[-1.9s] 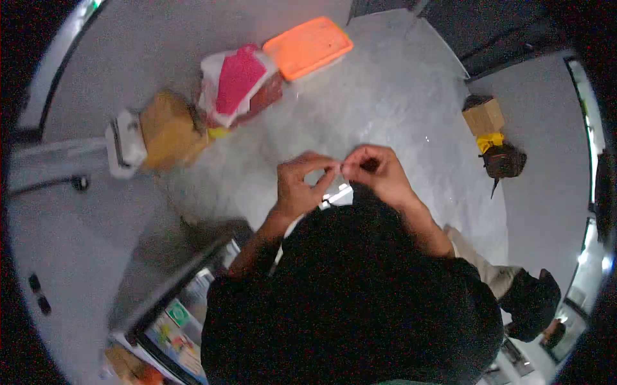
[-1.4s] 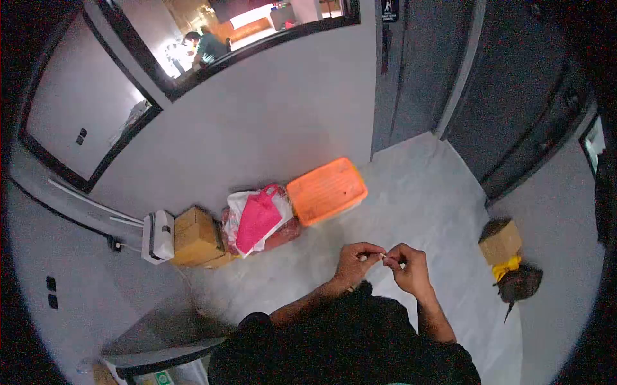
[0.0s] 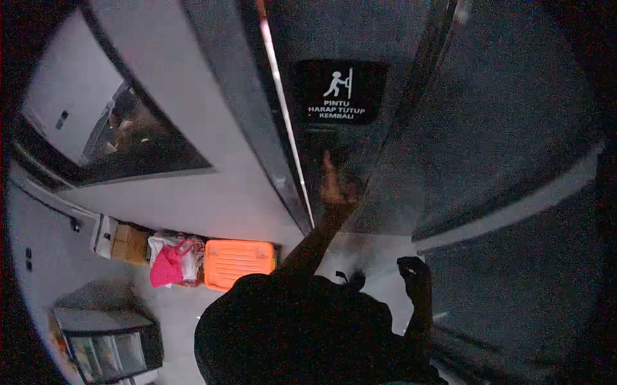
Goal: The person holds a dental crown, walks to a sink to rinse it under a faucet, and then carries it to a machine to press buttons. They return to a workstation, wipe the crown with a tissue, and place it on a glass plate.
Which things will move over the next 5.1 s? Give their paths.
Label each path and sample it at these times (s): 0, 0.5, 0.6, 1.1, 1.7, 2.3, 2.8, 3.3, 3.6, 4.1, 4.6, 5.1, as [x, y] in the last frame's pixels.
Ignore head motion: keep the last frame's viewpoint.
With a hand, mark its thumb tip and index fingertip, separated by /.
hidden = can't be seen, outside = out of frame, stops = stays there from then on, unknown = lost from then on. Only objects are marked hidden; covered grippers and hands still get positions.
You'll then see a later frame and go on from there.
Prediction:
small dental crown: hidden hidden hidden [372, 159] [340, 112] hidden hidden hidden hidden hidden [385, 51] [394, 33]
dark gray door with sign: [352, 120] [356, 122] [361, 111] [395, 92] [382, 46] [364, 169] [313, 251] [309, 273] [312, 272] hidden hidden hidden
left hand: [352, 177]/[325, 154] [323, 135]/[307, 127] [323, 129]/[312, 123] [360, 97]/[359, 97] [342, 89]/[361, 88] [313, 86]/[320, 90] [316, 86]/[323, 88] [316, 80]/[322, 83] [317, 77]/[322, 79] [357, 54]/[362, 57] [359, 33]/[361, 33] [390, 16]/[391, 17]
right hand: [402, 267]/[400, 263] [388, 223]/[387, 221] [388, 220]/[388, 218] [374, 157]/[375, 159] [344, 112]/[346, 113] [327, 156]/[328, 160] [310, 209]/[311, 215] [307, 241]/[306, 247] [310, 245]/[309, 250] [370, 146]/[370, 148] [385, 51]/[386, 52] [395, 33]/[395, 34]

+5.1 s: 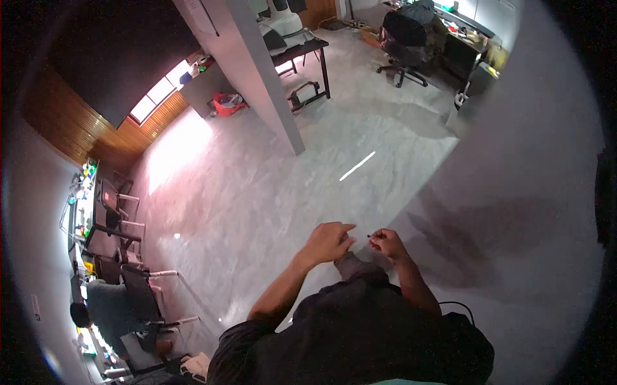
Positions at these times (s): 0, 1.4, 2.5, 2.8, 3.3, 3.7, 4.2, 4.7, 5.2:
small dental crown: [368, 236] [455, 103] [387, 25] [372, 22] [351, 25] [328, 15] [327, 18] stops
left hand: [353, 240]/[352, 227] [433, 83]/[435, 85] [386, 24]/[387, 27] [370, 21]/[371, 22] [350, 24]/[351, 26] [328, 14]/[330, 16] [324, 18]/[325, 20] stops
right hand: [373, 236]/[373, 238] [455, 103]/[456, 105] [402, 47]/[402, 50] [384, 20]/[383, 24] [356, 14]/[358, 18] [333, 11]/[335, 15] [296, 16]/[297, 16] [276, 13]/[272, 13] [275, 14]/[271, 14]

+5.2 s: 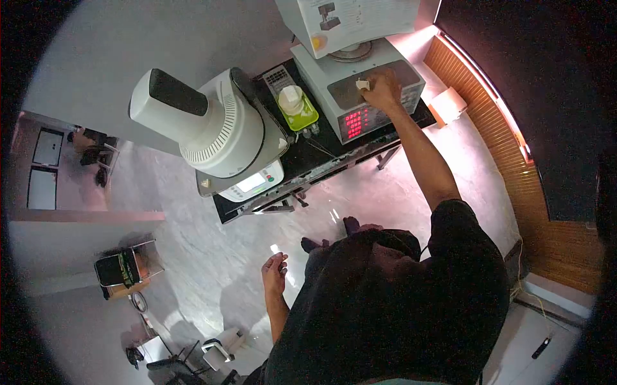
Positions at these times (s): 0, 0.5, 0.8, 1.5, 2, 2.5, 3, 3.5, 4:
small dental crown: [284, 256] [283, 257] [265, 271] [192, 307] [160, 332] [161, 361] [156, 368] outside outside
small beige firing tray: [362, 85] [338, 144] [269, 237] [176, 295] [134, 308] [138, 347] [140, 361] outside outside
left hand: [278, 255]/[281, 254] [277, 255]/[281, 255] [259, 269]/[263, 268] [187, 307]/[190, 305] [159, 333]/[161, 331] [160, 361]/[161, 360] [155, 368]/[157, 367] outside outside
right hand: [363, 92]/[371, 80] [342, 154]/[347, 139] [272, 246]/[275, 230] [180, 299]/[176, 291] [135, 309]/[131, 306] [138, 347]/[135, 346] [139, 361]/[138, 361] outside outside

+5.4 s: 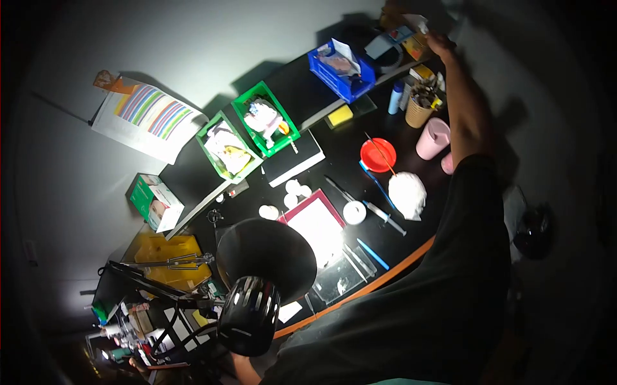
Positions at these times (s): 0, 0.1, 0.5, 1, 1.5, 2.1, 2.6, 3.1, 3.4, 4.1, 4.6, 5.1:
white tissue: [416, 21] [416, 22] [455, 13] [278, 372] outside outside outside outside outside outside outside outside
left hand: [246, 319]/[246, 316] [249, 320]/[250, 317] [253, 315]/[255, 311] [278, 372]/[278, 365] outside outside outside outside outside outside outside outside
right hand: [428, 34]/[428, 33] [424, 28]/[424, 25] [479, 37]/[474, 29] [289, 377]/[278, 373] outside outside outside outside outside outside outside outside

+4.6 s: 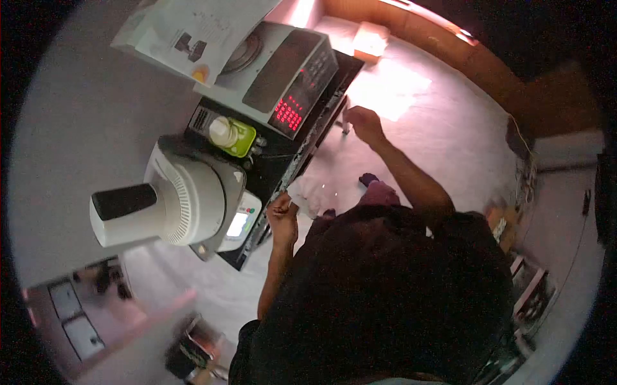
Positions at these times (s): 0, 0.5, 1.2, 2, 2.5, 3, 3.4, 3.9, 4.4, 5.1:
white tissue: [306, 197] [351, 161] [351, 172] [351, 175] [352, 176] [353, 174] [354, 173] [353, 174] stops
left hand: [298, 202]/[295, 194] [345, 171]/[342, 165] [350, 186]/[345, 182] [349, 185]/[343, 180] [349, 184]/[344, 180] [350, 184]/[344, 178] [352, 183]/[345, 177] [352, 185]/[345, 180] [351, 183]/[345, 179] [351, 189]/[343, 182]
right hand: [347, 113]/[345, 116] [343, 132]/[341, 135] [334, 88]/[332, 64] [336, 83]/[333, 59] [335, 81]/[332, 56] [331, 80]/[327, 53] [335, 80]/[329, 55] [333, 83]/[327, 58] [333, 82]/[328, 58] [334, 89]/[327, 64]

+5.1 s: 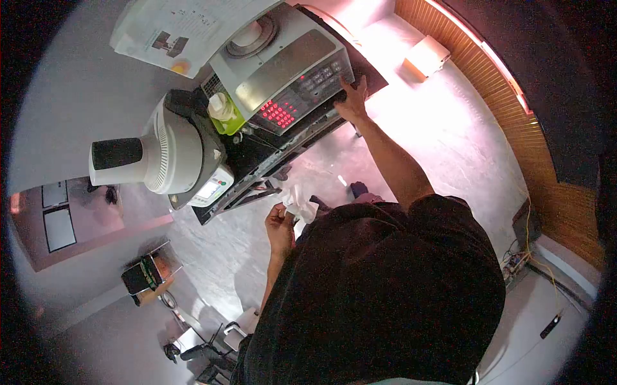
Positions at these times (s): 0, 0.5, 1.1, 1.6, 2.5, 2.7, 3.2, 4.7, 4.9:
white tissue: [300, 203] [301, 204] [299, 206] [299, 206] [275, 203] [262, 212] [197, 274] [164, 346] [170, 353]
left hand: [293, 212]/[289, 204] [295, 211]/[290, 204] [293, 212]/[288, 205] [294, 214]/[288, 205] [273, 211]/[270, 204] [258, 222]/[255, 214] [209, 277]/[206, 272] [164, 346]/[165, 345] [170, 353]/[170, 352]
right hand: [336, 103]/[339, 76] [334, 99]/[338, 71] [332, 98]/[339, 70] [337, 102]/[342, 75] [330, 110]/[328, 101] [280, 177]/[272, 175] [200, 284]/[196, 282] [164, 345]/[163, 346] [169, 352]/[168, 352]

